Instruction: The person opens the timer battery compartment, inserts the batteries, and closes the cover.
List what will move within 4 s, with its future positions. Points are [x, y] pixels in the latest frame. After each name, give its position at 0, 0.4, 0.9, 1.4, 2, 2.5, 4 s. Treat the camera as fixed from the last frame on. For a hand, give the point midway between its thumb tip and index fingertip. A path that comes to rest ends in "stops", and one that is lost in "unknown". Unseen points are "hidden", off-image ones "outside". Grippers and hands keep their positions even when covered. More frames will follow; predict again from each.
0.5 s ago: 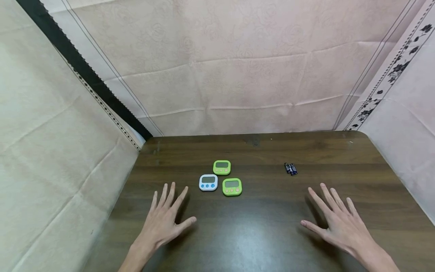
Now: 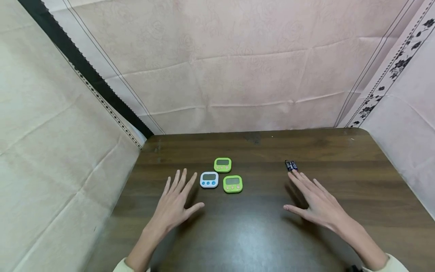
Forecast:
green digital timer: [232, 184] [232, 184] [232, 184] [233, 184] [234, 182] [232, 182] [235, 172]
left hand: [198, 189] [209, 181] [225, 183] [229, 184] [230, 182] [229, 176] [232, 171]
right hand: [284, 190] [263, 184] [242, 184] [236, 184] [235, 180] [235, 180] [242, 173]

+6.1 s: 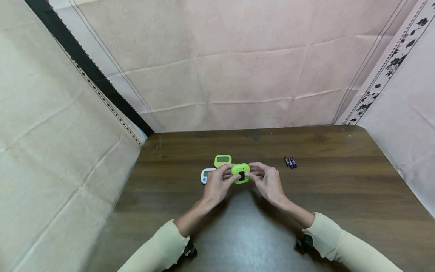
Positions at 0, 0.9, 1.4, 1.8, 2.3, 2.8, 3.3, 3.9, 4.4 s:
green battery cover: [247, 174] [257, 168] [263, 182] [267, 183] [269, 186] stops
right hand: [245, 170] [254, 167] [260, 178] [263, 180] [266, 176] [285, 160] [291, 161] [292, 161] [287, 159]

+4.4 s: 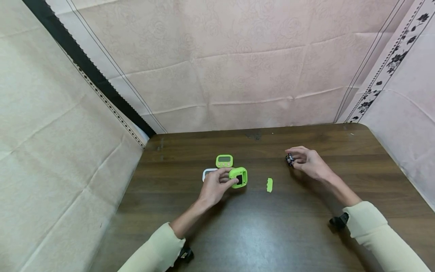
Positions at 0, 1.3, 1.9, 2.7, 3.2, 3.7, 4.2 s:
black AAA battery: [293, 159] [264, 167] [255, 175] [252, 184] [258, 206] [258, 206] [258, 220]
right hand: [288, 158] [261, 167] [254, 175] [250, 179] [251, 178] [255, 194] [259, 221]

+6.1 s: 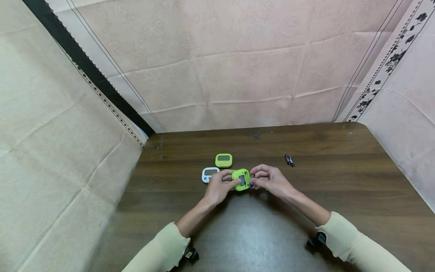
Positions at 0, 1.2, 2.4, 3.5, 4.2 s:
right hand: [250, 177] [247, 178] [246, 173] [253, 168] [265, 180]

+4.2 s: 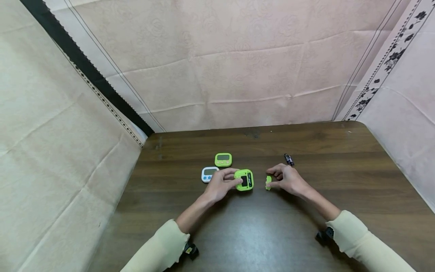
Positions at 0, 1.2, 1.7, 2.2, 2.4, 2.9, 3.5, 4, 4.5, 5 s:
green battery cover: [268, 183] [262, 179] [255, 180] [254, 180] [254, 180] [253, 179] [252, 178] [255, 182] [254, 185] hidden
right hand: [265, 179] [260, 175] [254, 176] [253, 177] [253, 177] [252, 177] [252, 175] [255, 181] [255, 184] [245, 178]

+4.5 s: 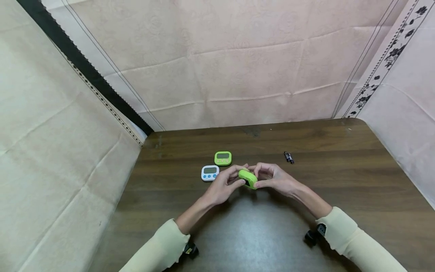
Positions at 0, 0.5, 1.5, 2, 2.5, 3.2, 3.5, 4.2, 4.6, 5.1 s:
green digital timer: [248, 179] [248, 176] [237, 173] stops
white and blue digital timer: [210, 173] [210, 173] [210, 173] [210, 173] [210, 173] [210, 173] [209, 173] [210, 171] [213, 166] [228, 162]
left hand: [245, 177] [238, 170] [229, 169] [228, 168] [224, 167] [206, 169] [206, 173] [207, 168] [211, 160] [226, 159]
right hand: [254, 182] [244, 176] [236, 172] [234, 172] [234, 170] [215, 172] [211, 174] [211, 171] [216, 166] [231, 161]

